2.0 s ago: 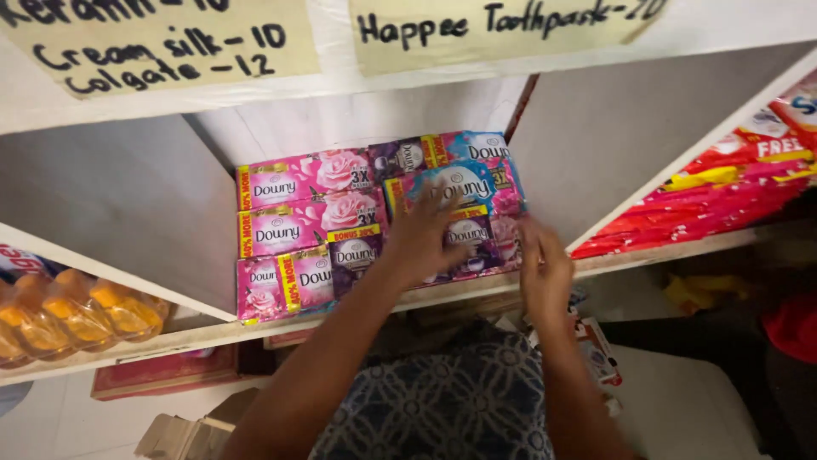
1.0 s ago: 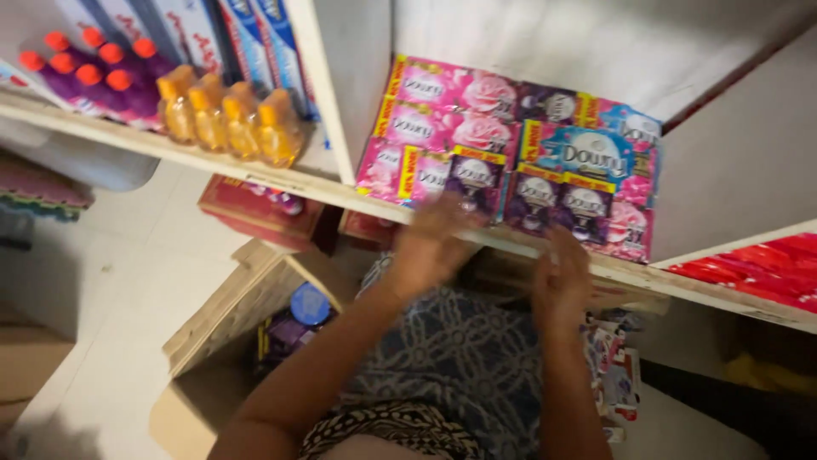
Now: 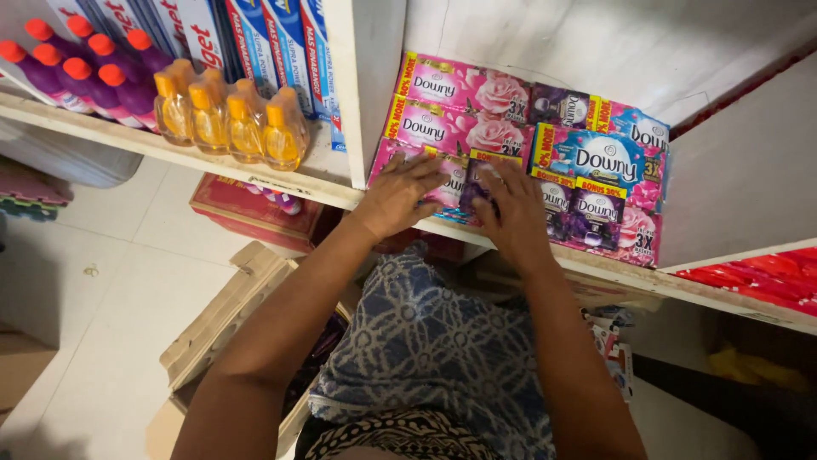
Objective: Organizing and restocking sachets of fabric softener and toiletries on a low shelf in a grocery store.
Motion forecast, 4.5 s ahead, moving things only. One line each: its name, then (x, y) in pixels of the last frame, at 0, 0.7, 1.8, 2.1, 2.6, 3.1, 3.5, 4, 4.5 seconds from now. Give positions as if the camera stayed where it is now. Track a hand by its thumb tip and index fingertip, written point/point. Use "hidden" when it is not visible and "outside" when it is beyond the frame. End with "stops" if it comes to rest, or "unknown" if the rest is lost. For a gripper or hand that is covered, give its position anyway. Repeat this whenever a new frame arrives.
purple Downy sachet: hidden hidden hidden hidden hidden (256, 338) (353, 286) (423, 267) (451, 226)
purple Downy sachet: hidden hidden hidden hidden hidden (274, 368) (387, 319) (544, 207) (502, 176)
left hand: (436, 205)/(447, 173) (456, 178)/(458, 142) (306, 344)/(303, 338) (310, 344)/(306, 332) (310, 343)/(308, 343) (241, 336)/(247, 333) (332, 279)/(342, 275) (408, 264)/(415, 245) (434, 221)/(443, 197)
right hand: (477, 203)/(482, 171) (463, 182)/(468, 154) (308, 342)/(306, 337) (308, 344)/(305, 340) (318, 348)/(304, 335) (273, 327)/(271, 320) (383, 297)/(377, 280) (559, 198)/(557, 193) (515, 167)/(521, 157)

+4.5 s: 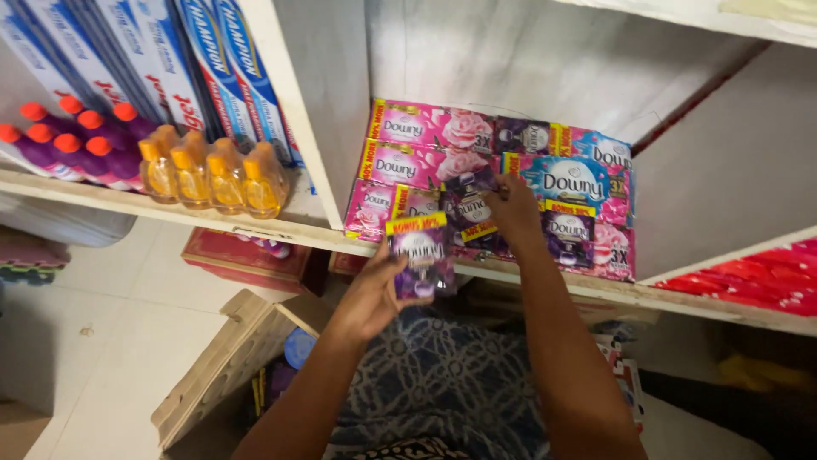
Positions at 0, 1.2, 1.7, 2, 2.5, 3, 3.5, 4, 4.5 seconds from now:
purple Downy sachet: (420, 258) hidden hidden (461, 278) (448, 264) (426, 263) (405, 262) (569, 257) (627, 231)
left hand: (402, 255)/(411, 230) (435, 276)/(474, 257) (422, 270)/(448, 248) (427, 262)/(458, 259) (427, 247)/(430, 237) (392, 268)/(442, 233) (379, 243)/(407, 227) (555, 236)/(554, 216) (611, 202)/(611, 196)
right hand: (483, 195)/(489, 185) (448, 273)/(471, 233) (435, 265)/(454, 225) (513, 245)/(506, 230) (466, 277)/(471, 271) (391, 283)/(416, 235) (392, 332)/(411, 278) (599, 276)/(595, 272) (656, 261)/(673, 247)

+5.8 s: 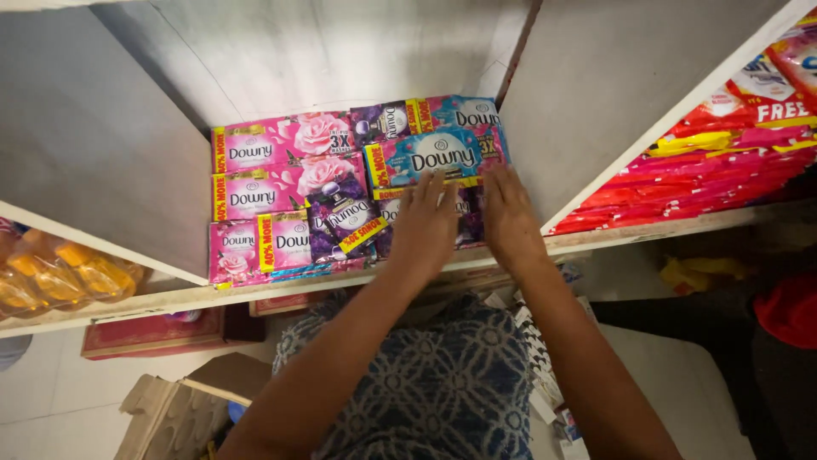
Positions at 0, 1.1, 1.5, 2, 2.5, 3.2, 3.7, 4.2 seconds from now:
purple Downy sachet: (483, 208) hidden hidden (469, 221) stops
purple Downy sachet: (346, 217) (346, 217) (349, 223) (362, 286) (308, 302) (235, 323) (259, 320) (243, 318)
left hand: (453, 215)/(453, 179) (319, 211)/(296, 200) (318, 195)/(307, 193) (331, 272)/(344, 252) (330, 295)/(363, 273) (218, 306)/(240, 291) (245, 305)/(271, 291) (229, 305)/(251, 287)
right hand: (486, 201)/(488, 169) (469, 216)/(472, 183) (466, 203)/(468, 168) (376, 257)/(383, 247) (307, 302)/(314, 257) (269, 242)/(256, 229) (262, 234)/(243, 229) (245, 249)/(218, 240)

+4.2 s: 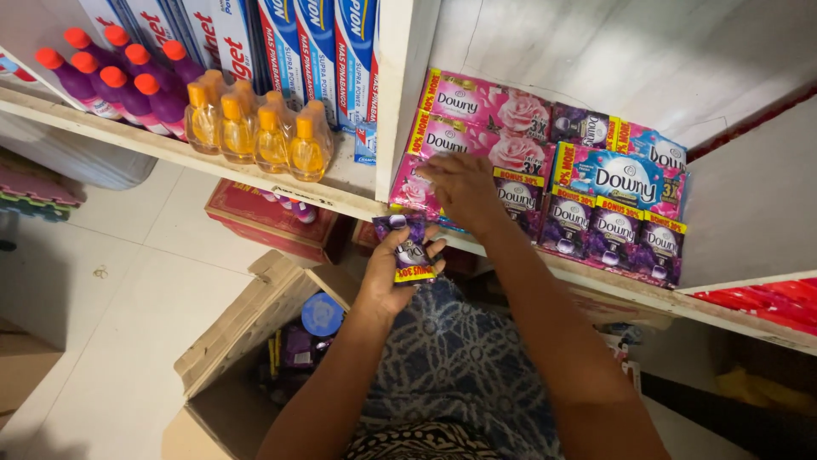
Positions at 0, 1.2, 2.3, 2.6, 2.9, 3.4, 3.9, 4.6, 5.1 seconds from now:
purple Downy sachet: (406, 247) (434, 241) (472, 169) (474, 112) (457, 98) (497, 116) (511, 95) (458, 101) (454, 107)
left hand: (404, 230)/(421, 223) (397, 243)/(444, 223) (452, 149)/(473, 154) (460, 132)/(461, 122) (442, 122)/(436, 100) (473, 111)/(483, 84) (479, 106)/(475, 88) (450, 123)/(445, 102) (451, 130)/(449, 122)
right hand: (438, 189)/(421, 171) (405, 277)/(413, 232) (503, 184)/(505, 166) (496, 129)/(491, 131) (474, 112)/(473, 110) (523, 134)/(540, 126) (529, 113)/(525, 111) (471, 110)/(475, 104) (466, 118)/(474, 116)

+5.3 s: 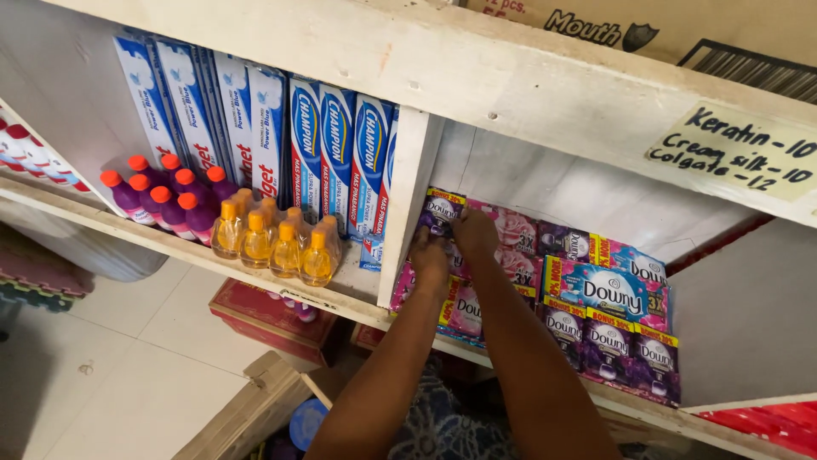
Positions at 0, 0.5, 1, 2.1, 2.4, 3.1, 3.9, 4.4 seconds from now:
purple Downy sachet: hidden hidden hidden hidden hidden hidden outside (286, 452)
purple Downy sachet: hidden hidden hidden hidden hidden (304, 454) (292, 452) (340, 396)
left hand: (443, 234)/(435, 221) (441, 235)/(439, 222) (406, 322)/(412, 300) outside outside (281, 456)/(282, 456) (250, 459)/(256, 447) (267, 452)/(290, 436)
right hand: (452, 221)/(462, 220) (436, 231)/(430, 205) (460, 235)/(457, 226) (318, 442)/(317, 447) (316, 442)/(314, 447) (301, 452)/(302, 429) (278, 435)/(281, 429) (343, 386)/(347, 381)

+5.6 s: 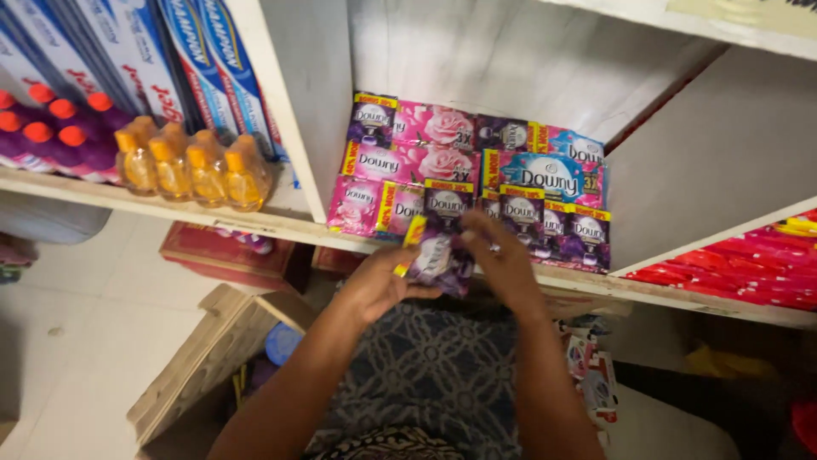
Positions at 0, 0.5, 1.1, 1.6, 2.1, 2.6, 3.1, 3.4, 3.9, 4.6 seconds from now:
purple Downy sachet: (437, 256) (410, 269) (415, 261) (413, 275) (394, 264) (378, 252) (411, 263) (415, 282) (427, 278) (414, 129)
left hand: (412, 248)/(427, 242) (387, 246)/(417, 227) (376, 263)/(401, 232) (378, 245)/(410, 239) (349, 240)/(390, 208) (341, 246)/(374, 218) (402, 256)/(373, 212) (403, 253)/(406, 246) (420, 285)/(426, 281) (390, 148)/(396, 139)
right hand: (472, 235)/(474, 219) (422, 281)/(437, 247) (375, 285)/(389, 244) (469, 228)/(458, 212) (368, 305)/(377, 267) (342, 310)/(356, 254) (434, 256)/(429, 243) (435, 257)/(425, 253) (451, 246)/(445, 246) (435, 134)/(434, 139)

